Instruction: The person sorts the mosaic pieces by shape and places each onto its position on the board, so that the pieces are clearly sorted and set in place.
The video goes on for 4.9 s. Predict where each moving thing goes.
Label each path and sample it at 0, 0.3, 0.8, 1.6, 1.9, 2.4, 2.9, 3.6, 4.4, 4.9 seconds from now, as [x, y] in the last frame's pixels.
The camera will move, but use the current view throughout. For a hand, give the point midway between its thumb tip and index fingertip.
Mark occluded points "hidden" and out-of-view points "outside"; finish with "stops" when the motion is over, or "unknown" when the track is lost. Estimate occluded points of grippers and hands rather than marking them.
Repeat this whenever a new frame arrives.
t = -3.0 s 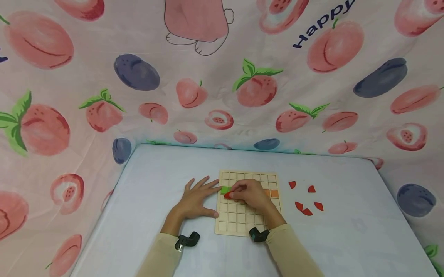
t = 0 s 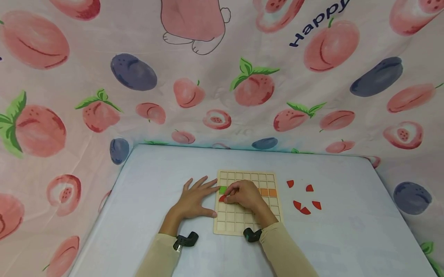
red quarter-circle mosaic piece: [290, 183] [290, 183] [290, 183] [290, 183] [290, 183] [290, 183] [290, 183] [290, 183] [284, 181] [270, 182]
right hand: [226, 198] [226, 197] [226, 197] [242, 192] [256, 186] [281, 177] [292, 180] [292, 184] [285, 182] [271, 182]

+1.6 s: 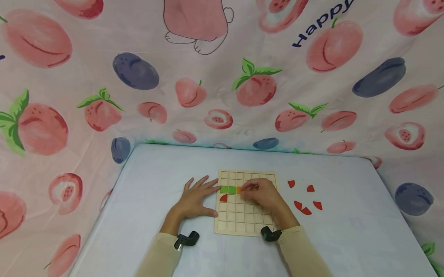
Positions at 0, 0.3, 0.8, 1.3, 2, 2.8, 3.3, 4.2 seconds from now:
red quarter-circle mosaic piece: [291, 183] [291, 183] [291, 183] [291, 183] [291, 183] [285, 181] [271, 182] [251, 187]
right hand: [243, 192] [257, 186] [282, 177] [293, 180] [293, 184] [286, 182] [272, 182] [251, 185]

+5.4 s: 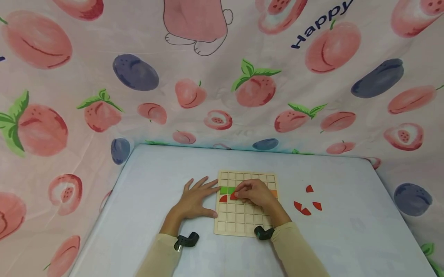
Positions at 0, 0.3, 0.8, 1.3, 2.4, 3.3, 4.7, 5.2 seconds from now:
right hand: [236, 193] [236, 193] [236, 194] [235, 194] [234, 197] [235, 199] [238, 199] [254, 197]

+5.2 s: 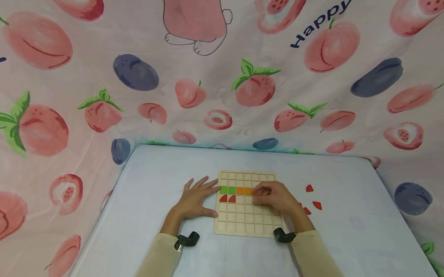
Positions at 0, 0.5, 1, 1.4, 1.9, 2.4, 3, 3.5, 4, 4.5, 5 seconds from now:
red quarter-circle mosaic piece: [309, 189] [309, 189] [309, 189] [309, 189] [310, 189] [308, 191] [307, 189] [296, 189] [283, 187] [270, 188] [260, 189]
right hand: [254, 196] [280, 189] [303, 186] [309, 187] [309, 191] [309, 192] [306, 190] [296, 190] [283, 188] [270, 188] [260, 190]

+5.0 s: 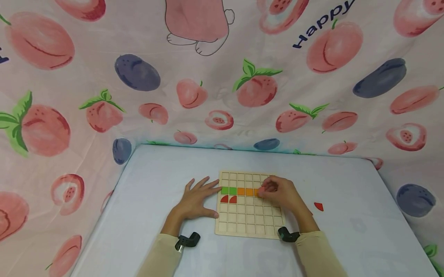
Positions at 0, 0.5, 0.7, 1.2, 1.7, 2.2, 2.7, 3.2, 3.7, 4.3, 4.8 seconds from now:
red quarter-circle mosaic piece: [262, 190] [253, 192] [250, 193] [244, 196] [242, 198] stops
right hand: [261, 191] [253, 194] [250, 195] [244, 197] [243, 199] [243, 200] [242, 200] [244, 198] [244, 198] [245, 199] [254, 196]

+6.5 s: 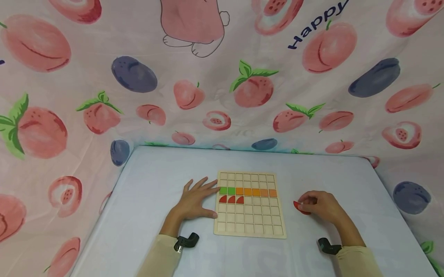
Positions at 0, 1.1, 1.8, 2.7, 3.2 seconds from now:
red quarter-circle mosaic piece: [296, 205] [296, 205] [292, 200] [273, 196] [265, 196]
right hand: [299, 205] [299, 204] [294, 199] [274, 195] [266, 195]

